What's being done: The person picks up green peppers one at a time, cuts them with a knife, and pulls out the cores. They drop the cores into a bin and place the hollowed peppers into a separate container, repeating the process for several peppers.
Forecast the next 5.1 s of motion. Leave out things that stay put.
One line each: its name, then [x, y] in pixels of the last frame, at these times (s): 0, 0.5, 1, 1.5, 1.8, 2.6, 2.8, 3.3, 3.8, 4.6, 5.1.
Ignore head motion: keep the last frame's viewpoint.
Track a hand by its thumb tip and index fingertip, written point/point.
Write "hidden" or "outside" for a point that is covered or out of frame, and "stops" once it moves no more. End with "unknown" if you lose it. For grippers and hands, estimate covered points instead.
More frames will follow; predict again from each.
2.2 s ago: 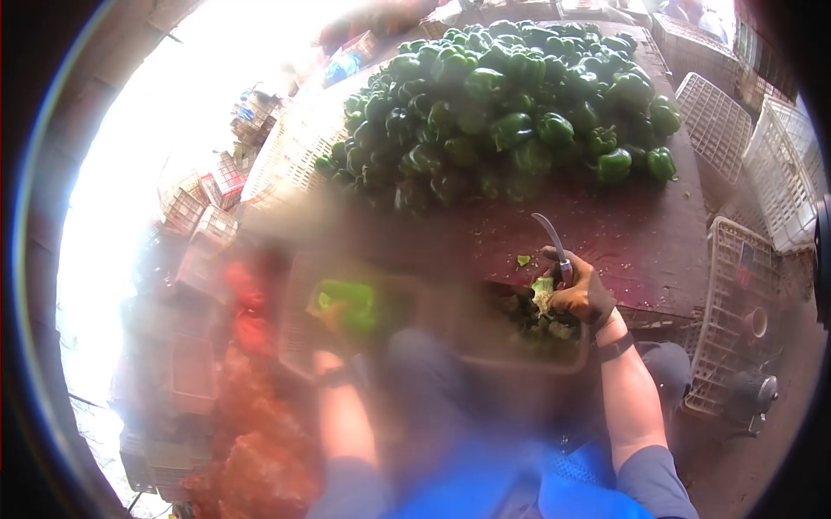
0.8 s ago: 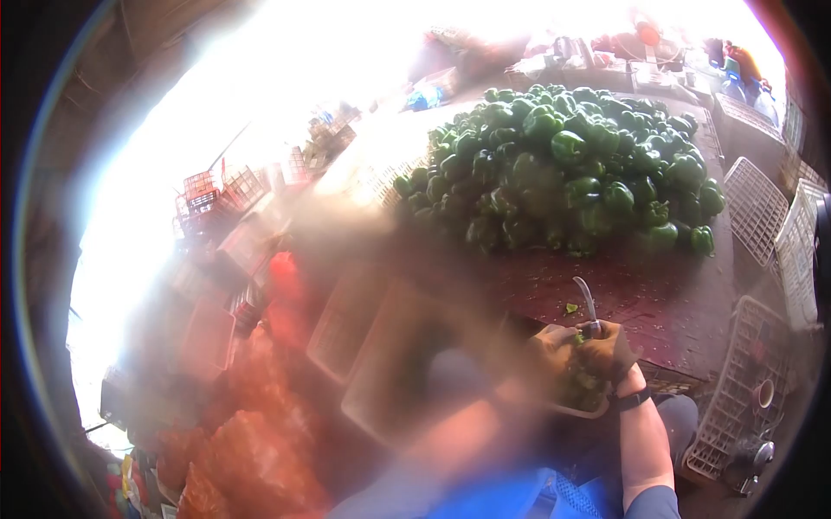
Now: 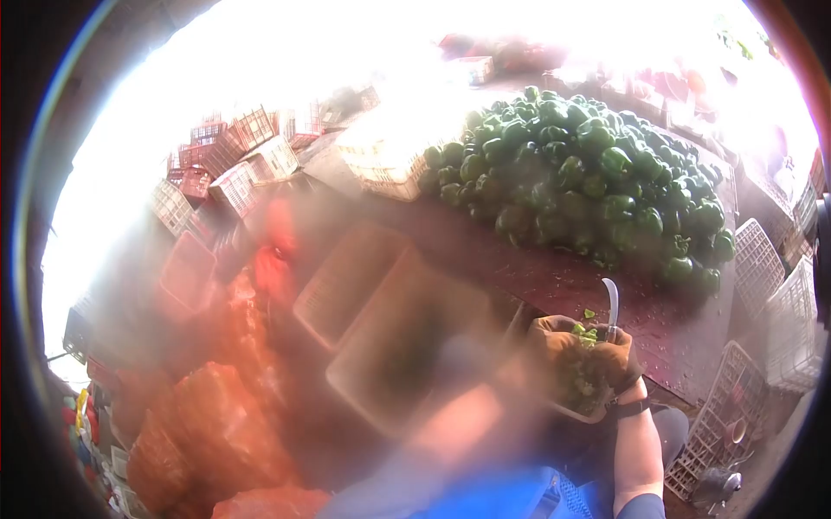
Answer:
curved knife: [613, 309] [584, 306] [596, 291] [607, 277] [614, 268] [629, 266] [618, 279] [611, 308] [634, 284] [644, 284] [626, 283]
green pepper: hidden hidden hidden hidden hidden [577, 230] [603, 290] [605, 285] [610, 293] stops
left hand: [577, 339]/[582, 328] [415, 306]/[409, 292] [406, 307]/[404, 299] [448, 296]/[447, 288] [520, 250]/[518, 228] [564, 240]/[564, 221] [593, 295]/[594, 281] [602, 286]/[598, 283] [604, 289]/[603, 289] [598, 305]/[598, 290] [597, 302]/[610, 291]
right hand: [593, 347]/[590, 331] [586, 345]/[586, 321] outside [507, 469]/[504, 413] [606, 296]/[605, 283] [625, 284]/[627, 274] [618, 295]/[624, 282] [609, 317]/[620, 301] [616, 299]/[617, 293] [628, 287]/[620, 288] [624, 291]/[608, 301]

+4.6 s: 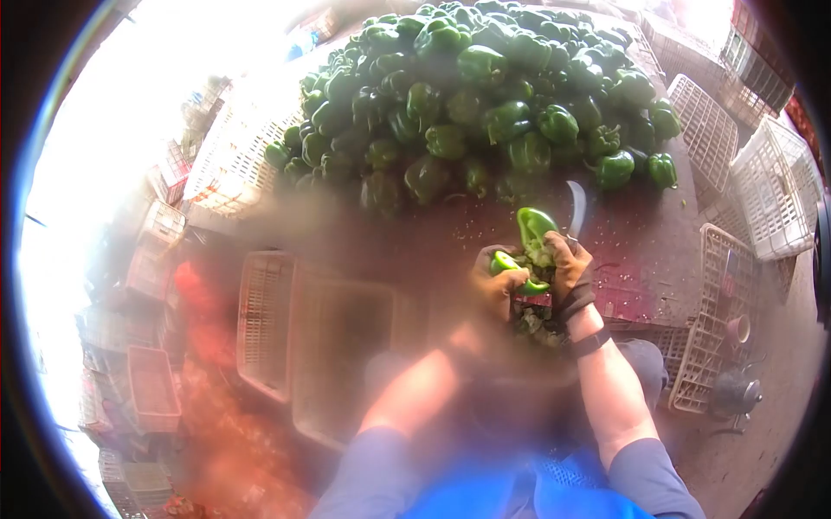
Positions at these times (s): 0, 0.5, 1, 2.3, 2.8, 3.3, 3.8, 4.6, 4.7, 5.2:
curved knife: [576, 218] [550, 232] [559, 225] [538, 234] [566, 214] [530, 255] [573, 220] [587, 189] [564, 199] [522, 259]
green pepper: [526, 253] [524, 261] [523, 254] [521, 289] [503, 290] [323, 321] hidden hidden hidden hidden
green pepper: [480, 65] [480, 65] [480, 65] [480, 65] [480, 65] [480, 65] [480, 65] [516, 150] [517, 195] [495, 236]
left hand: [520, 273]/[513, 250] [516, 277]/[530, 250] [514, 264]/[516, 247] [521, 296]/[550, 276] [500, 282]/[524, 264] [337, 318]/[316, 289] [475, 74]/[438, 77] [516, 172]/[487, 131] [522, 217]/[492, 177] [506, 247]/[478, 223]
right hand: [555, 232]/[544, 233] [549, 248]/[533, 262] [532, 261]/[538, 252] [527, 278]/[527, 268] [537, 254]/[538, 237] [531, 292]/[528, 278] [568, 253]/[565, 241] [592, 215]/[580, 202] [578, 220]/[567, 205] [528, 269]/[525, 254]

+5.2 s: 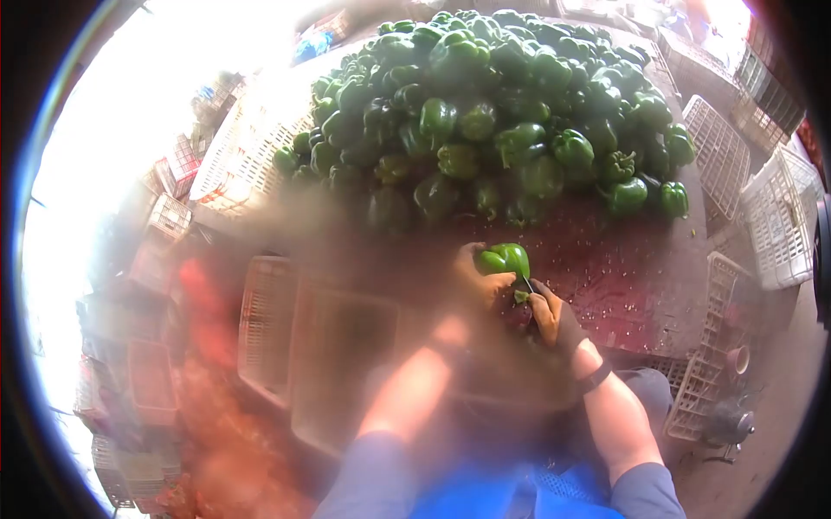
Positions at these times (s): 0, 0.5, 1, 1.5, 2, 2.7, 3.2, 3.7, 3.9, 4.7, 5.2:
curved knife: [528, 285] [548, 258] [567, 248] [563, 256] [575, 250] [553, 250] [557, 259] [522, 281] [544, 280] [540, 295] [533, 298]
green pepper: [503, 263] [520, 285] [505, 282] [524, 287] [512, 272] [516, 272] [497, 274] [462, 302] [376, 319] hidden hidden
pepper core with stem: hidden hidden hidden hidden hidden hidden [522, 299] [498, 319] [515, 319] [535, 327] [533, 324]
left hand: [513, 276]/[486, 248] [526, 299]/[516, 268] [498, 291]/[497, 258] [539, 315]/[529, 265] [519, 294]/[504, 241] [528, 297]/[509, 241] [496, 291]/[486, 241] [470, 327]/[452, 271] [396, 337]/[373, 291] [529, 337]/[529, 318] [525, 331]/[528, 316]
right hand: [533, 297]/[531, 280] [525, 306]/[535, 269] [549, 279]/[546, 272] [537, 288]/[531, 269] [546, 268]/[555, 260] [530, 289]/[529, 285] [520, 303]/[522, 289] [496, 328]/[501, 303] [519, 333]/[519, 296] [536, 348]/[533, 313] [534, 342]/[535, 320]

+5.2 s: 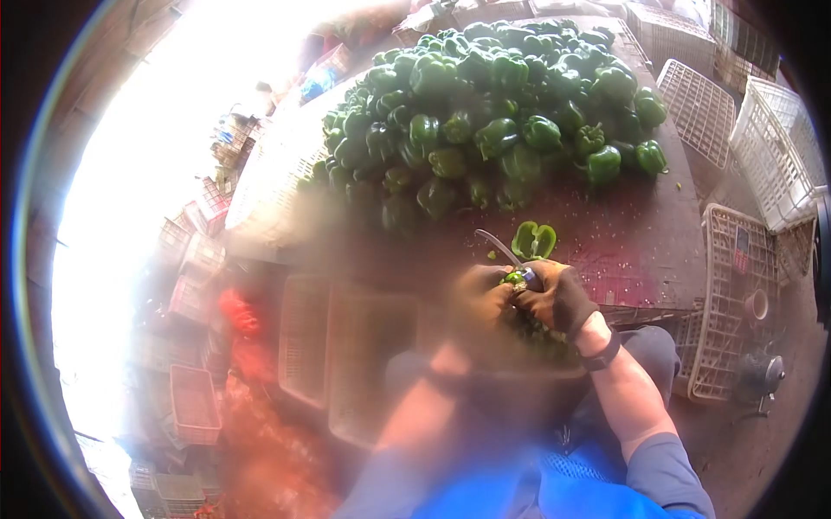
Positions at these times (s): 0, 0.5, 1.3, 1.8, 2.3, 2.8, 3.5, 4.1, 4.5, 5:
curved knife: [510, 256] [514, 248] [536, 232] [535, 235] [537, 227] [503, 263] [509, 277] [564, 221] [588, 204] [570, 221]
green pepper half: [534, 240] [534, 240] [534, 240] [534, 240] [534, 240] [534, 240] [534, 240] [534, 240] [515, 248] hidden
pepper core with stem: [515, 279] [517, 272] [512, 269] [514, 269] [514, 268] [496, 291] [482, 310] hidden hidden hidden
left hand: [510, 287]/[511, 273] [510, 278]/[509, 265] [495, 272]/[494, 257] [508, 276]/[500, 261] [518, 279]/[507, 262] [510, 304]/[500, 281] [487, 307]/[484, 297] [503, 252]/[483, 230] [500, 243]/[501, 230] [378, 270]/[359, 260]
right hand: [517, 294]/[517, 276] [518, 281]/[521, 268] [522, 269]/[520, 261] [515, 278]/[516, 258] [525, 272]/[519, 251] [511, 307]/[504, 286] [517, 315]/[514, 301] [552, 257]/[553, 241] [571, 243]/[572, 225] [559, 261]/[557, 242]

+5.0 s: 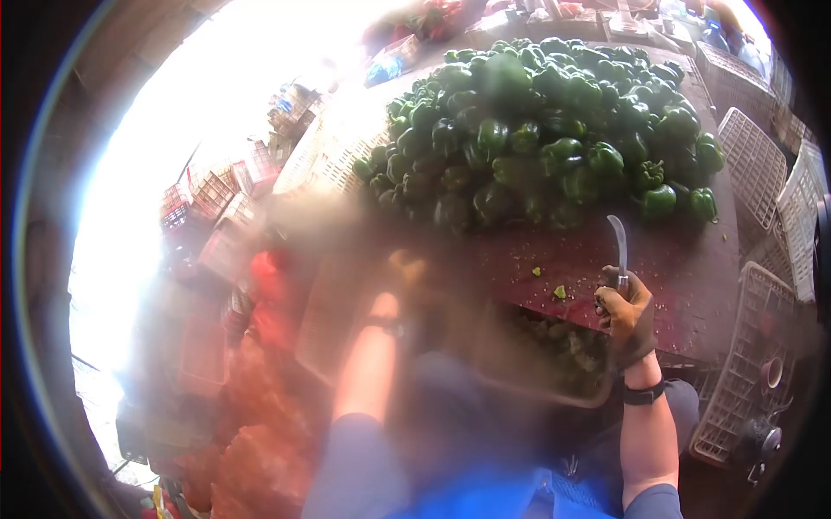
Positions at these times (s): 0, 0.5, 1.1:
curved knife: [622, 253] [612, 253] [617, 272]
left hand: [422, 264]/[405, 250] [447, 213]/[427, 202] [459, 233]/[459, 233]
right hand: [604, 290]/[605, 272] [595, 286]/[599, 269] [612, 310]/[611, 296]

